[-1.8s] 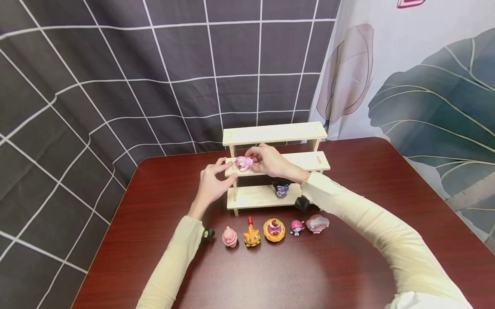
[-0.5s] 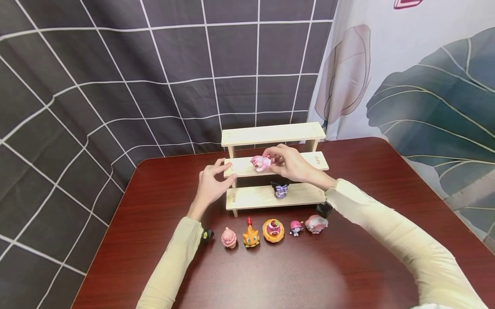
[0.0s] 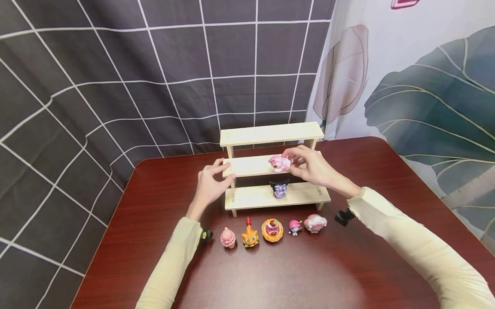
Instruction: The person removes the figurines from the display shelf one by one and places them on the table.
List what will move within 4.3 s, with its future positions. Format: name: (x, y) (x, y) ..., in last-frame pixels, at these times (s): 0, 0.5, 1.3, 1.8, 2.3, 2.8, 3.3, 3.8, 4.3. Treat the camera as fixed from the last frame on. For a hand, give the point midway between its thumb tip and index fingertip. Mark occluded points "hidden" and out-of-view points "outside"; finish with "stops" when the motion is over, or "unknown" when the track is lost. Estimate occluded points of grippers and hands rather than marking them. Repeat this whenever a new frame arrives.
pink bear figurine: (280, 162) (297, 172) (326, 191) (336, 202) (341, 210) (339, 219) (337, 221) stops
right hand: (289, 164) (306, 172) (336, 195) (345, 205) (350, 213) (347, 220) stops

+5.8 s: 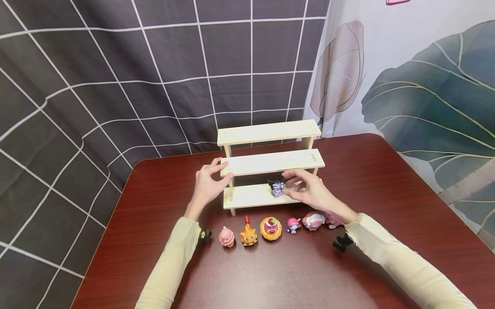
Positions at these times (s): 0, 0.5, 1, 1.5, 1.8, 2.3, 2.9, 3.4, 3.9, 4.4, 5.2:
black and purple figurine: (277, 187) (277, 186) (277, 186) (289, 186) (300, 188) (319, 192) (343, 201) (353, 208) (358, 212) (359, 216) (359, 217)
right hand: (288, 186) (280, 186) (279, 187) (291, 187) (301, 188) (320, 193) (343, 201) (355, 208) (360, 213) (360, 217) (359, 219)

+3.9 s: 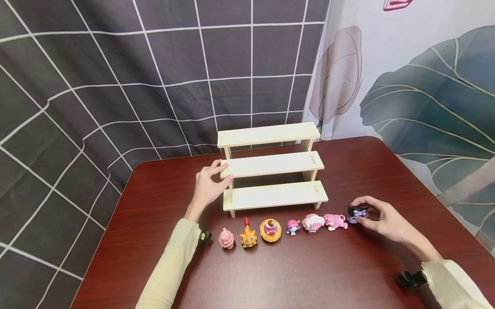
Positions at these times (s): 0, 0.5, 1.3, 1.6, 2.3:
right hand: (359, 214) (359, 218) (358, 220) (358, 220) (374, 199)

